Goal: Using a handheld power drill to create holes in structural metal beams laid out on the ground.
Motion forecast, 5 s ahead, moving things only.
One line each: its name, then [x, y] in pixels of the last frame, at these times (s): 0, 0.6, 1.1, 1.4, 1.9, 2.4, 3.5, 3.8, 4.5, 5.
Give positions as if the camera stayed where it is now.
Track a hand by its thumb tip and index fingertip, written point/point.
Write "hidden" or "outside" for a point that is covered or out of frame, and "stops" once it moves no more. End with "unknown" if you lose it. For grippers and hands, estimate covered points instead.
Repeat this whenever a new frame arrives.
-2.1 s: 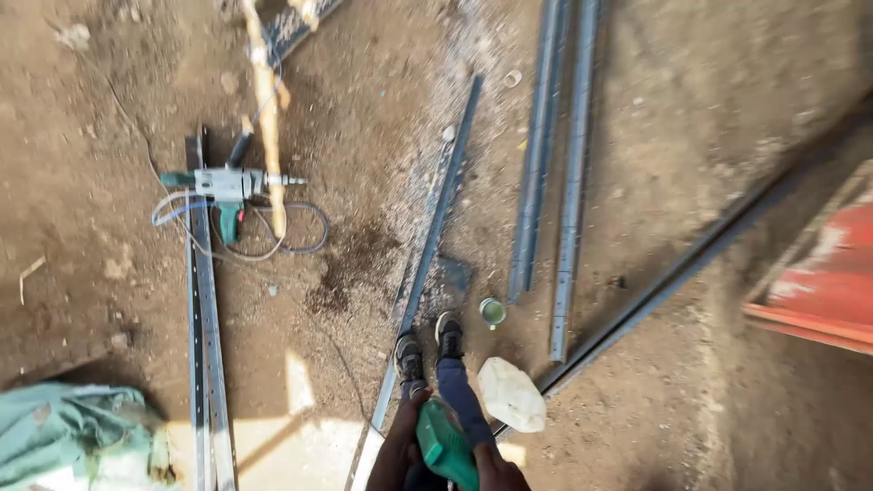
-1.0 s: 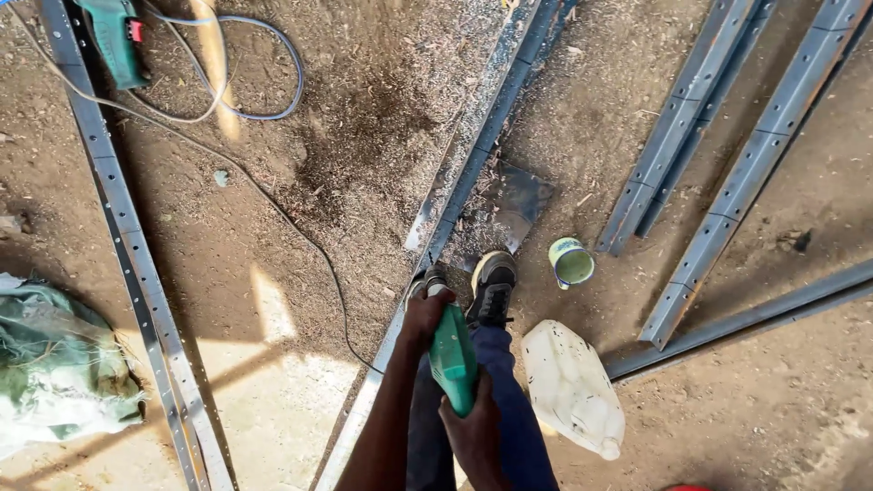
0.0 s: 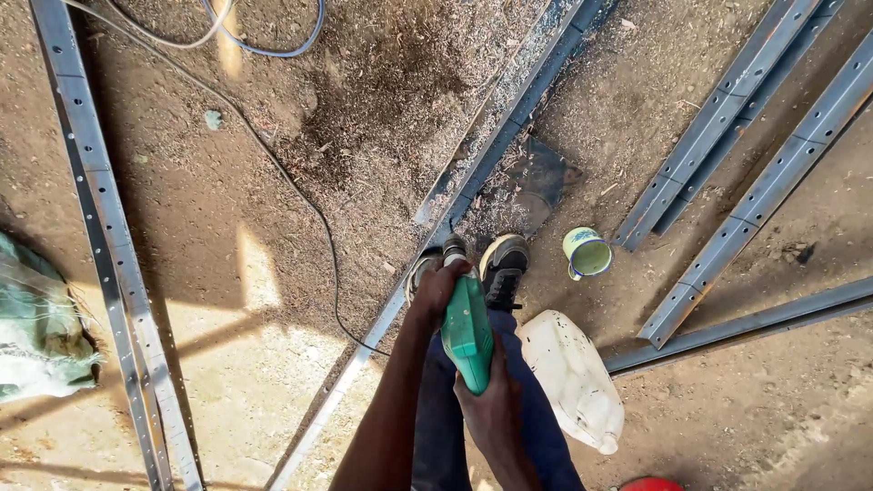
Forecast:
green corded power drill: [465, 323] [475, 323] [469, 315] [473, 312] [464, 300] [464, 293] [465, 292] [470, 309] [479, 315] [480, 314]
left hand: [467, 264]/[449, 257] [472, 263]/[467, 264] [469, 257]/[464, 255] [474, 254]/[471, 259] [442, 305]/[436, 305] [430, 306]/[431, 301] [440, 282]/[434, 292] [488, 294]/[484, 301] [500, 298]/[493, 310] [500, 295]/[462, 306]
right hand: [459, 374]/[494, 331] [467, 376]/[507, 337] [464, 371]/[499, 323] [469, 370]/[502, 323] [468, 373]/[488, 316] [496, 353]/[483, 309] [487, 356]/[488, 294] [479, 372]/[494, 310] [483, 380]/[505, 317] [499, 379]/[511, 315]

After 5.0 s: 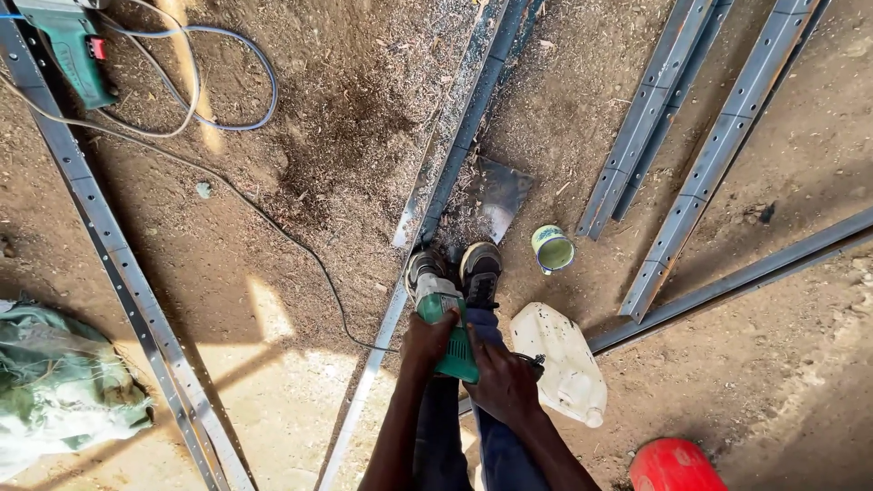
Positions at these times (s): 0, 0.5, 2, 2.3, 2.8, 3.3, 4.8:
green corded power drill: [445, 326] [444, 324] [432, 302] [437, 301] [435, 304] [434, 303] [437, 297]
left hand: [456, 310]/[431, 321] [455, 308]/[431, 319] [424, 307]/[432, 303] [442, 306]/[441, 306] [443, 317]/[441, 319] stops
right hand: [469, 378]/[470, 324] [461, 379]/[468, 321] [457, 357]/[454, 308] [464, 358]/[461, 309] [461, 348]/[455, 314] [458, 350]/[453, 312] [462, 344]/[459, 309]

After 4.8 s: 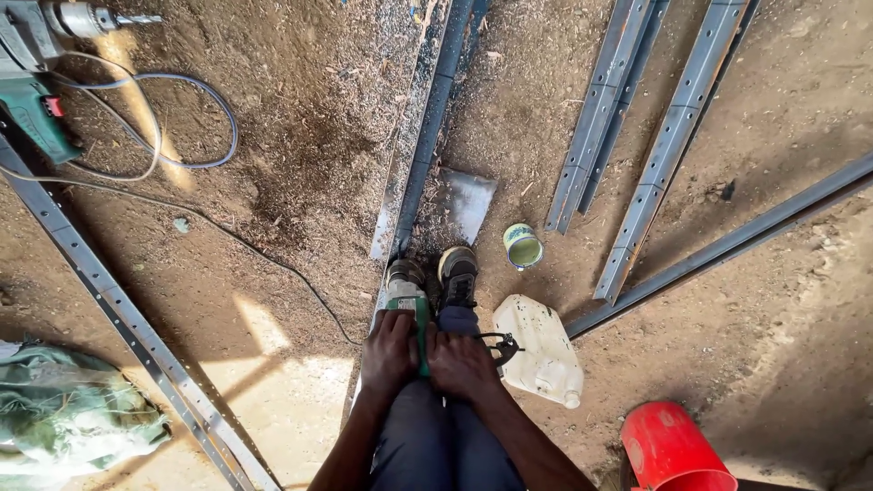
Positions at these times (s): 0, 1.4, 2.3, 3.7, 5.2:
left hand: [413, 333]/[413, 332] [407, 331]/[409, 331] [402, 327]/[405, 329] [401, 327]/[405, 331] [426, 306]/[390, 317]

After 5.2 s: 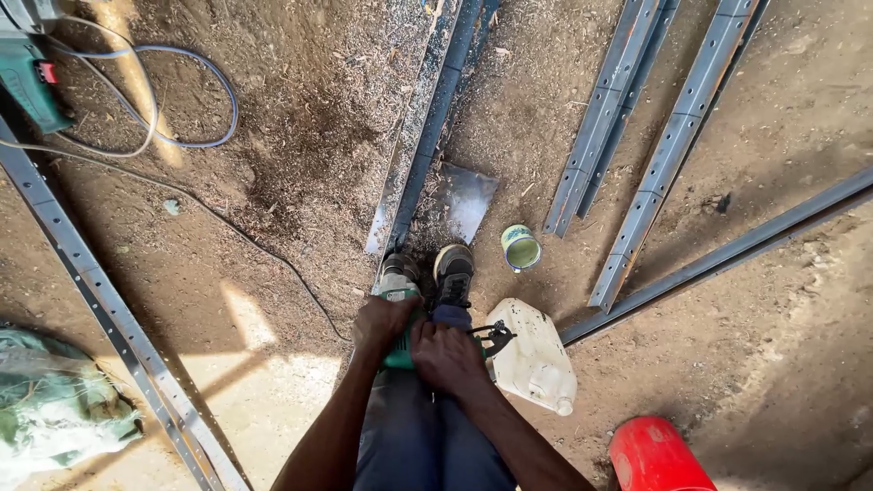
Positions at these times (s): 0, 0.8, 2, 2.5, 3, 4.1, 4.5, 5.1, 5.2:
green corded power drill: [397, 312] [403, 314] [439, 320] [429, 297] [419, 297] [424, 275] [419, 268] stops
left hand: [423, 299]/[385, 311] [427, 303]/[392, 305] [445, 281]/[432, 283] [435, 262]/[423, 270] [425, 262]/[415, 270] [404, 279]/[417, 277] [401, 272]/[414, 271] [387, 277]/[403, 275] [387, 279]/[402, 276]
right hand: [422, 343]/[424, 321] [434, 343]/[429, 319] [451, 366]/[468, 323] [443, 344]/[457, 300] [435, 338]/[446, 296] [454, 328]/[451, 295] [452, 321]/[450, 289] [441, 312]/[444, 284] [443, 308]/[443, 280]

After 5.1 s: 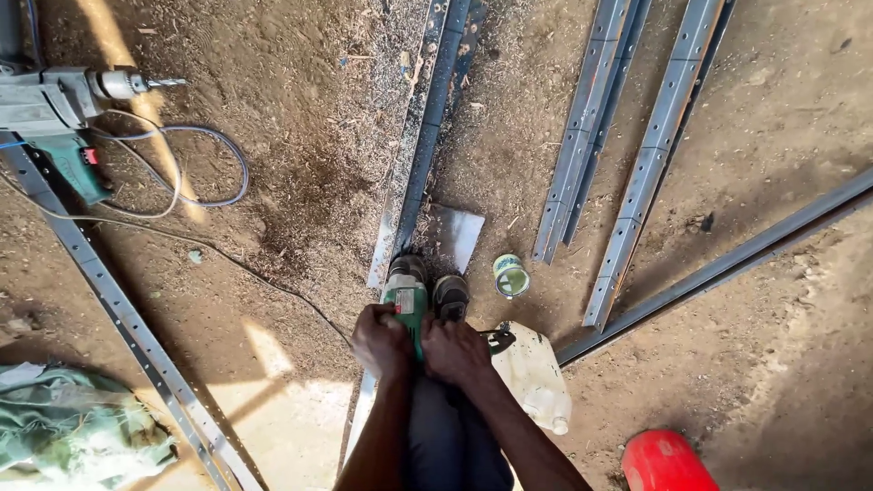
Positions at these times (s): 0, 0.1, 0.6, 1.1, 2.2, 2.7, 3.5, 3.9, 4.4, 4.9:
left hand: [380, 319]/[394, 316] [379, 321]/[392, 318] [376, 323]/[390, 318] [382, 317]/[393, 315] [376, 318]/[387, 317] [378, 314]/[389, 314] [403, 303]/[409, 305] [408, 301]/[412, 306] [414, 315]/[412, 319] [415, 311]/[418, 314]

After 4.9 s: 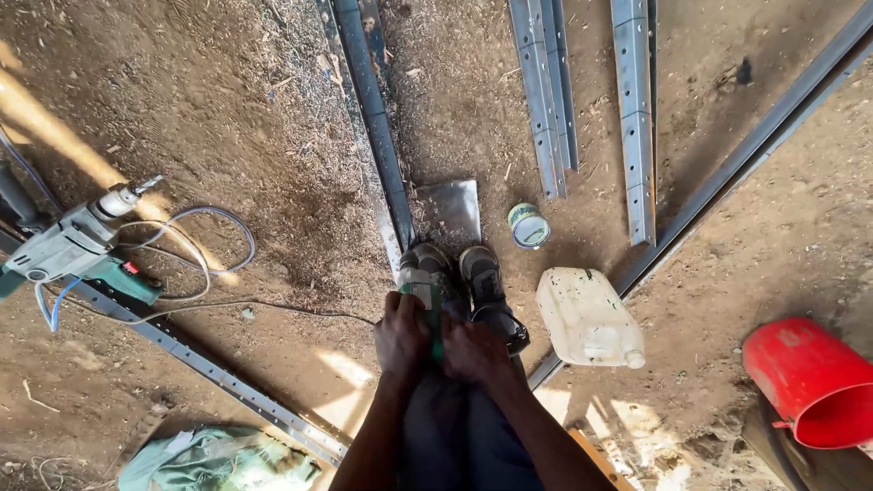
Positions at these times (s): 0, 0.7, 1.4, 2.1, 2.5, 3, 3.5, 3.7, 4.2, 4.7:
green corded power drill: [421, 304] [426, 305] [423, 306] [417, 307] [416, 308] [412, 308] [411, 308] [412, 307] [412, 307] [420, 321]
left hand: [417, 310]/[421, 312] [430, 310]/[428, 316] [426, 309]/[421, 320] [414, 315]/[415, 319] [414, 316]/[414, 321] [410, 315]/[411, 320] [409, 317]/[410, 322] [409, 317]/[413, 320] [409, 315]/[410, 320] [435, 287]/[419, 303]
right hand: [448, 349]/[446, 322] [461, 369]/[449, 328] [452, 368]/[443, 328] [442, 357]/[435, 327] [445, 362]/[430, 320] [443, 362]/[430, 324] [440, 357]/[427, 325] [444, 352]/[422, 311] [441, 360]/[421, 312] [446, 353]/[429, 314]

